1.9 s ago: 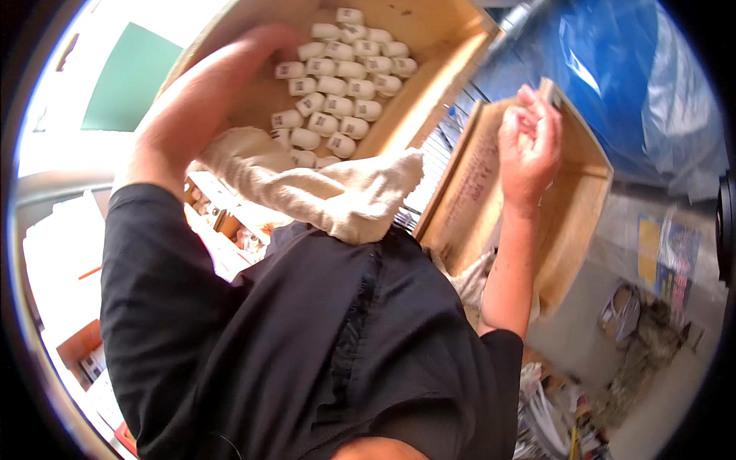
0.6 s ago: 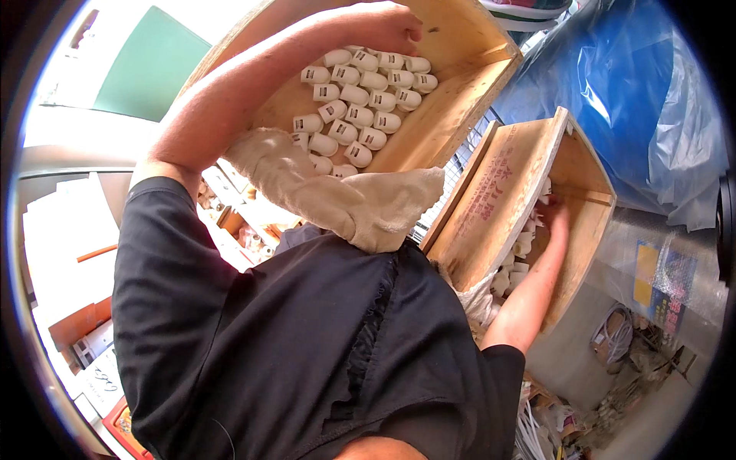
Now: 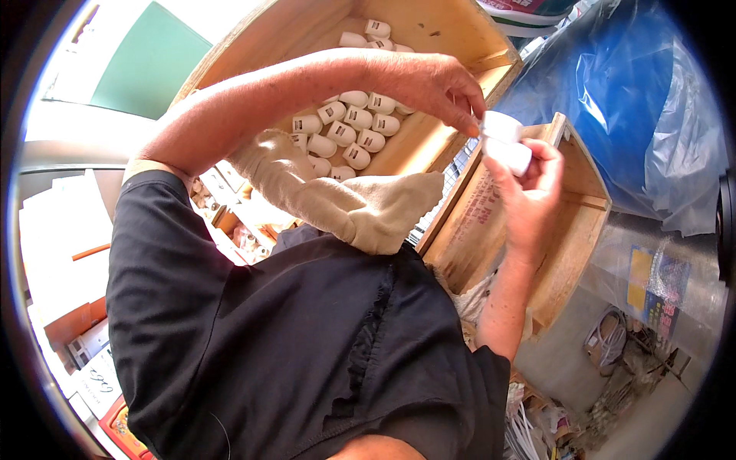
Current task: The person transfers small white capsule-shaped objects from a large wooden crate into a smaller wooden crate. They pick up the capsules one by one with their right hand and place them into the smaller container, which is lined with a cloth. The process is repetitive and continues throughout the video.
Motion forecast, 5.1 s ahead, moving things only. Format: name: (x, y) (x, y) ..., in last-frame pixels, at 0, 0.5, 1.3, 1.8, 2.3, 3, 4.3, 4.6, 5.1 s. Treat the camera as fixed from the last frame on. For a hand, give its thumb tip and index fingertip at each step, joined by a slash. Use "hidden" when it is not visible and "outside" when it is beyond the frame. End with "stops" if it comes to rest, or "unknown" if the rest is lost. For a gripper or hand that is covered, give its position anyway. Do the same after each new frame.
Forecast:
white plastic elbow fitting: (504, 141) (482, 108) (315, 86) (286, 103) (281, 110) (273, 107) (292, 109) stops
white plastic elbow fitting: hidden hidden hidden hidden hidden hidden hidden (573, 210) (513, 110)
left hand: (472, 132)/(475, 116) (486, 108)/(482, 102) (315, 88)/(312, 74) (283, 107)/(290, 96) (272, 111)/(274, 104) (264, 108)/(266, 98) (379, 53)/(370, 48) (418, 68)/(415, 63) (463, 112)/(456, 107)
right hand: (494, 158)/(530, 144) (468, 150)/(500, 126) (485, 149)/(507, 124) (488, 149)/(505, 125) (483, 148)/(501, 127) (572, 197)/(577, 195) (541, 220)/(545, 221) (575, 217)/(582, 211) (515, 132)/(542, 104)

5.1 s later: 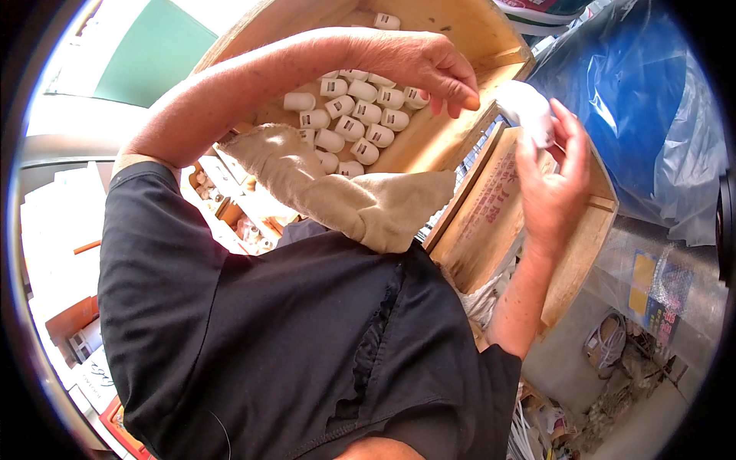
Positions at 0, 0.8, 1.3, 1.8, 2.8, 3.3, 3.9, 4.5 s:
white plastic elbow fitting: (527, 110) (487, 67) (431, 53) (309, 73) (284, 120) stops
left hand: (477, 111)/(468, 105) (479, 55)/(481, 83) (434, 43)/(420, 54) (322, 75)/(319, 61) (287, 108)/(288, 100) (420, 96)/(417, 82) (421, 111)/(421, 98) (419, 110)/(420, 97)
right hand: (528, 133)/(557, 107) (472, 104)/(486, 80) (493, 113)/(506, 88) (500, 108)/(514, 83) (498, 107)/(509, 87) (522, 107)/(543, 87) (561, 206)/(566, 204) (533, 213)/(544, 212)

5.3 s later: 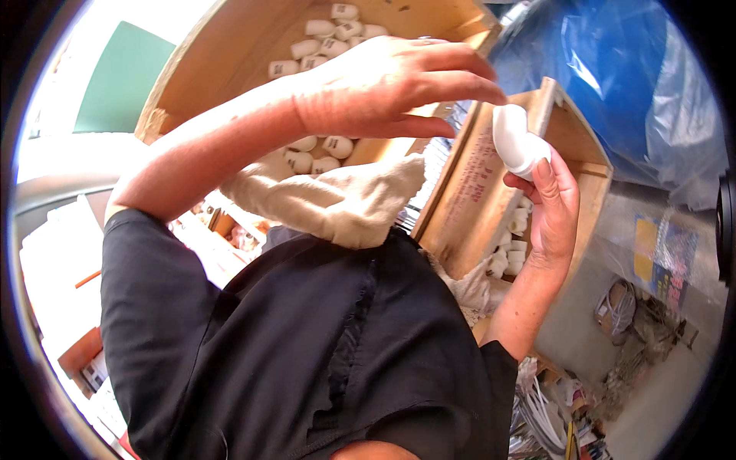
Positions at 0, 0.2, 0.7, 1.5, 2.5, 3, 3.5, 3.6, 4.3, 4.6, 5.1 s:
white plastic elbow fitting: (519, 140) (470, 118) (350, 36) (257, 88) stops
white plastic elbow fitting: hidden hidden hidden hidden hidden hidden hidden hidden (550, 164) (561, 145) (482, 98)
left hand: (450, 126)/(499, 97) (442, 117)/(482, 93) (340, 46)/(365, 16) (248, 85)/(252, 78) (312, 62)/(318, 42) (406, 85)/(410, 71) (414, 103)/(414, 93) (412, 105)/(411, 94) (439, 106)/(437, 93) (478, 132)/(497, 93) (485, 129)/(479, 85)
right hand: (544, 158)/(524, 136) (508, 123)/(474, 113) (493, 104)/(463, 96) (485, 108)/(462, 100) (477, 108)/(456, 99) (589, 141)/(577, 127) (528, 150)/(532, 143) (524, 147)/(529, 140) (550, 171)/(555, 167) (566, 159)/(577, 138) (478, 128)/(517, 104)

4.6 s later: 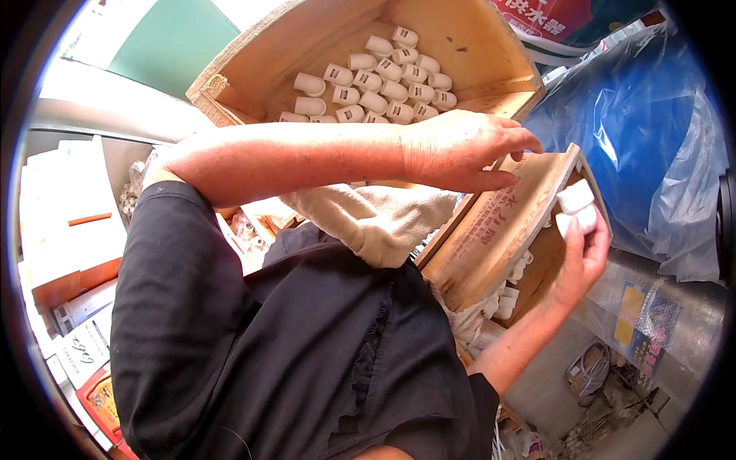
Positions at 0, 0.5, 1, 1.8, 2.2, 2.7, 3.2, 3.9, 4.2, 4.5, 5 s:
white plastic elbow fitting: (576, 208) (525, 156) (510, 146) (485, 46) (379, 42) (345, 60) (342, 57) stops
left hand: (509, 183)/(532, 153) (516, 181)/(518, 141) (503, 175)/(515, 132) (483, 49)/(473, 50) (378, 44)/(371, 34) (360, 50)/(357, 44) (352, 48)/(350, 48) (422, 54)/(404, 45) (472, 141)/(453, 124) (470, 145)/(455, 135) (474, 150)/(454, 139)
right hand: (575, 221)/(588, 204) (509, 179)/(545, 164) (488, 181)/(528, 157) (496, 179)/(526, 153) (491, 180)/(515, 151) (490, 181)/(511, 153) (490, 181)/(510, 153) (492, 174)/(510, 152) (565, 193)/(576, 178) (552, 252)/(550, 257) (511, 260)/(518, 262)

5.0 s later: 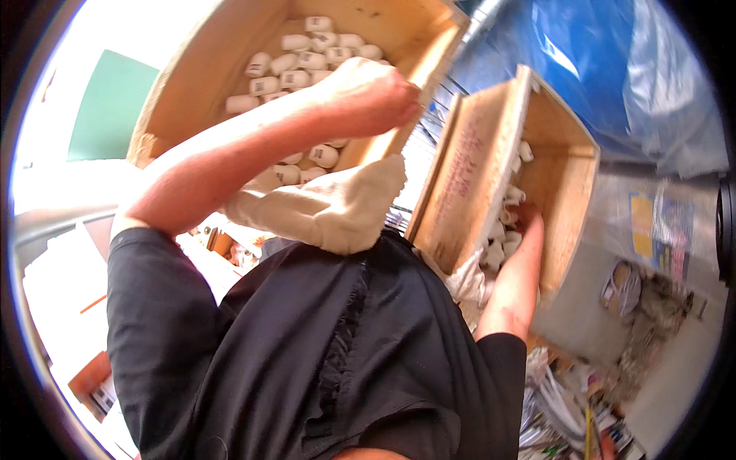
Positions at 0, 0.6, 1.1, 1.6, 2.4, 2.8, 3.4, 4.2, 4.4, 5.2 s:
white plastic elbow fitting: hidden (535, 181) (477, 167) (474, 149) (411, 3) outside (309, 10) (306, 25) (308, 23) (297, 23)
left hand: (413, 107)/(390, 103) (421, 105)/(410, 99) (459, 171)/(487, 148) (447, 148)/(460, 134) (403, 19)/outside (315, 15)/(313, 2) (302, 14)/(305, 9) (297, 23)/(299, 24) (298, 20)/(300, 21) (363, 107)/(365, 82)
right hand: (506, 206)/(514, 206) (531, 181)/(537, 176) (501, 131)/(480, 116) (498, 130)/(472, 118) (504, 126)/(484, 113) (491, 125)/(475, 113) (488, 126)/(472, 117) (488, 125)/(470, 116) (489, 126)/(471, 117) (608, 169)/(602, 157)

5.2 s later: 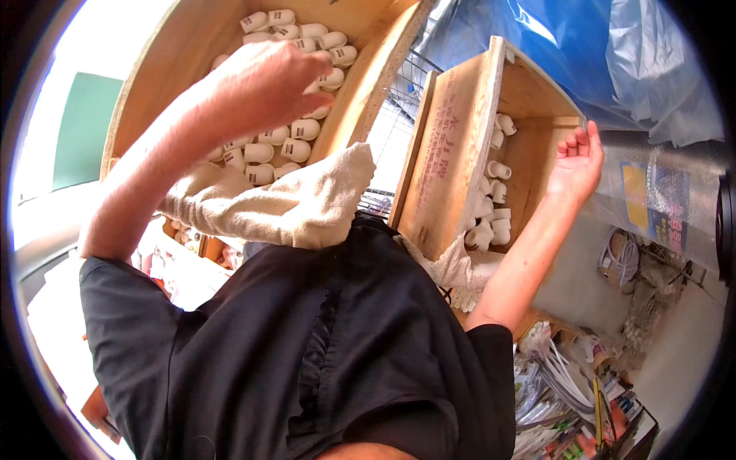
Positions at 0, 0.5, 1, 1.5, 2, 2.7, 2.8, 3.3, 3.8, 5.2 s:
white plastic elbow fitting: hidden hidden hidden (515, 103) (408, 53) outside outside (260, 37) (263, 21) (260, 21)
left hand: (322, 98)/(322, 72) (318, 83)/(317, 62) (317, 2)/(310, 4) (410, 113)/(416, 94) (405, 57)/(409, 90) outside/(338, 5) outside/(308, 2) (256, 29)/(252, 22) (250, 26)/(253, 22) (244, 31)/(246, 29)
right hand: (595, 136)/(587, 123) (499, 154)/(503, 145) (500, 155)/(504, 140) (522, 127)/(538, 95) (406, 83)/(427, 48) (410, 85)/(427, 54) (412, 87)/(424, 55) (405, 91)/(405, 63) (404, 93)/(404, 66) (404, 95)/(400, 67)

